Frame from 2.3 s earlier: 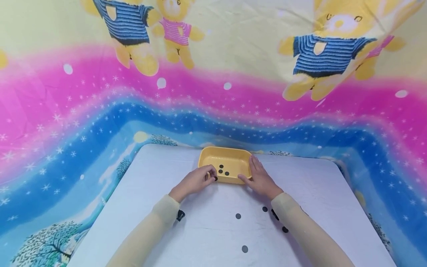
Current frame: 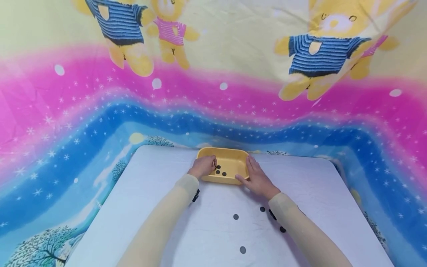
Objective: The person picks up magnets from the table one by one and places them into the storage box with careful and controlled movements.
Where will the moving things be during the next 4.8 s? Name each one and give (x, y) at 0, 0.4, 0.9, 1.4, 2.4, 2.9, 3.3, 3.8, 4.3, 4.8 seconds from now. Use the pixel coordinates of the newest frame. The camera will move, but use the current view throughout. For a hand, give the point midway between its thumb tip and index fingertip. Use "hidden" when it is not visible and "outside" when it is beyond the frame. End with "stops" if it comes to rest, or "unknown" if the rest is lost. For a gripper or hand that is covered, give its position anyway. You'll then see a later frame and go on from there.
left hand: (217, 167) (217, 167) (216, 167) (217, 164) (209, 163) stops

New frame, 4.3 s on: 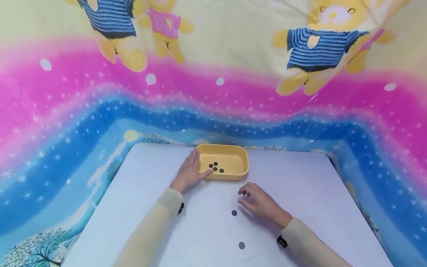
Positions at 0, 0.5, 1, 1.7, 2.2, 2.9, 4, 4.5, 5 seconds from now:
black disc magnet: (234, 213) (234, 213) (234, 213) (235, 213) (235, 213) (231, 208) (226, 168) (224, 164) (224, 164)
right hand: (240, 198) (233, 212) (232, 215) (234, 216) (235, 217) (233, 209) (228, 169) (225, 165) (225, 164)

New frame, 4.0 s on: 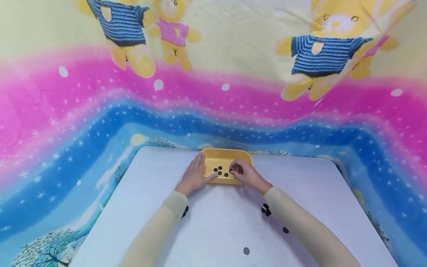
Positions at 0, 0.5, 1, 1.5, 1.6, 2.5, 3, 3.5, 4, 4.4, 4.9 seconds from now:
right hand: (232, 173) (229, 169) (230, 168) (230, 169) (230, 169) (231, 172) (229, 166) (232, 166) (238, 174) (239, 192) (241, 213)

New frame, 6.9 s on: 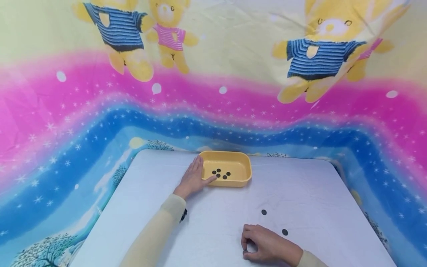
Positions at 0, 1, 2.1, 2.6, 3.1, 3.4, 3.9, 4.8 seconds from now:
black disc magnet: (245, 252) (240, 235) (232, 179) (229, 168) (228, 165) (227, 166) (225, 168) (224, 170)
right hand: (246, 255) (242, 236) (235, 179) (231, 169) (230, 165) (229, 165) (228, 168) (226, 169)

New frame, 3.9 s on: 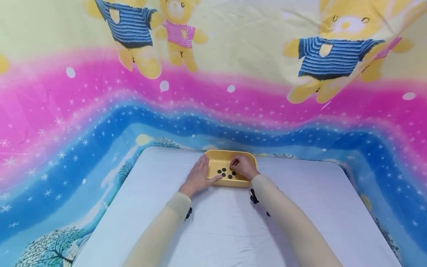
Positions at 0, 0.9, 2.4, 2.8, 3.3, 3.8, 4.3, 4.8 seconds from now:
right hand: (233, 168) (232, 169) (247, 175) (258, 186) (267, 205) (271, 216) stops

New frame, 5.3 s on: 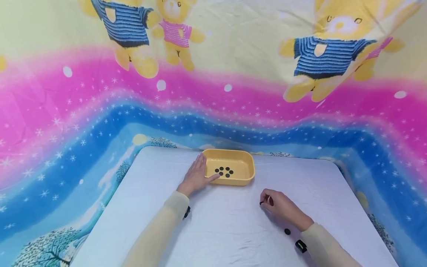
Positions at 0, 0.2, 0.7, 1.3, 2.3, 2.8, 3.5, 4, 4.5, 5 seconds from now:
black disc magnet: (262, 203) (259, 199) (251, 185) (240, 173) (235, 168) stops
right hand: (264, 206) (261, 201) (253, 187) (242, 174) (237, 169) (237, 169) (237, 169) (237, 169) (238, 167) (244, 169)

